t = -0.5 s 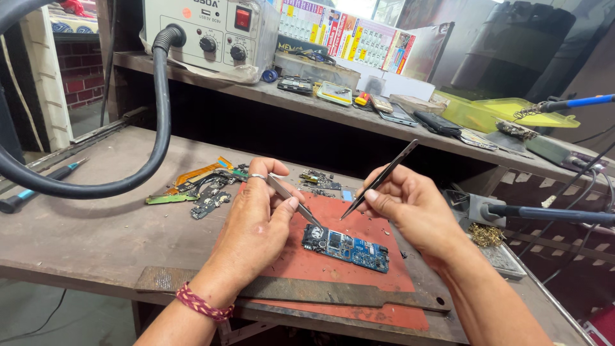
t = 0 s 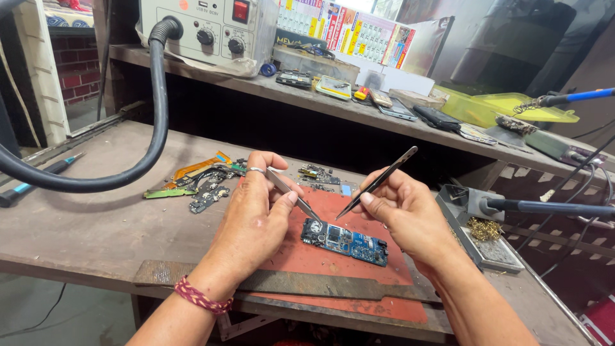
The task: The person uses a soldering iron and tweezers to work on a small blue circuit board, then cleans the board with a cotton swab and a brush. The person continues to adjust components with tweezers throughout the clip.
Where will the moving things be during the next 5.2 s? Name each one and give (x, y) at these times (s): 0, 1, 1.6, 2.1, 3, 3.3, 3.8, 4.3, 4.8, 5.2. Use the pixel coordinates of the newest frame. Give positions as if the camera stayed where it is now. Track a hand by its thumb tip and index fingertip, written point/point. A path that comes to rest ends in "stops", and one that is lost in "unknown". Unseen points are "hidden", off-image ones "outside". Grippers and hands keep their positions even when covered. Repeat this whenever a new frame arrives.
black tweezers: (378, 182) (372, 185) (362, 186) (362, 189) (362, 193) (364, 191) (358, 191) (356, 190) (356, 186) (361, 177)
right hand: (362, 197)/(362, 189) (355, 202)/(355, 195) (347, 202)/(347, 197) (346, 207)/(347, 198) (346, 211)/(347, 202) (347, 212)/(346, 204) (342, 212)/(340, 207) (340, 210)/(339, 207) (339, 206)/(340, 202) (351, 195)/(356, 189)

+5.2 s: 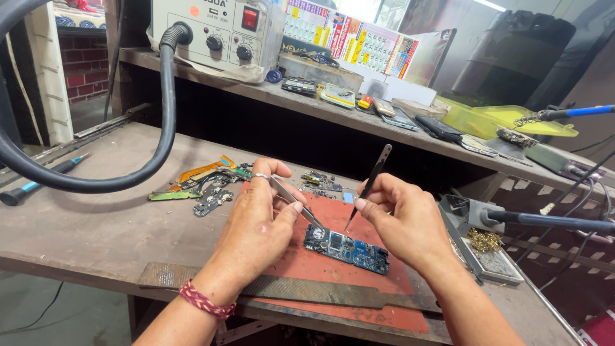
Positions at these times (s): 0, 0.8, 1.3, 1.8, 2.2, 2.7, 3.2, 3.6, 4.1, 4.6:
black tweezers: (369, 186) (338, 221) (336, 223) (338, 226) (341, 223) (344, 216) (348, 205) (341, 210) (330, 216) (328, 218)
right hand: (359, 203)/(363, 198) (331, 245)/(320, 239) (331, 246)/(322, 243) (332, 249)/(323, 243) (334, 247)/(322, 238) (336, 238)/(328, 232) (338, 228)/(332, 217) (330, 237)/(320, 225) (321, 240)/(312, 234) (321, 242)/(312, 237)

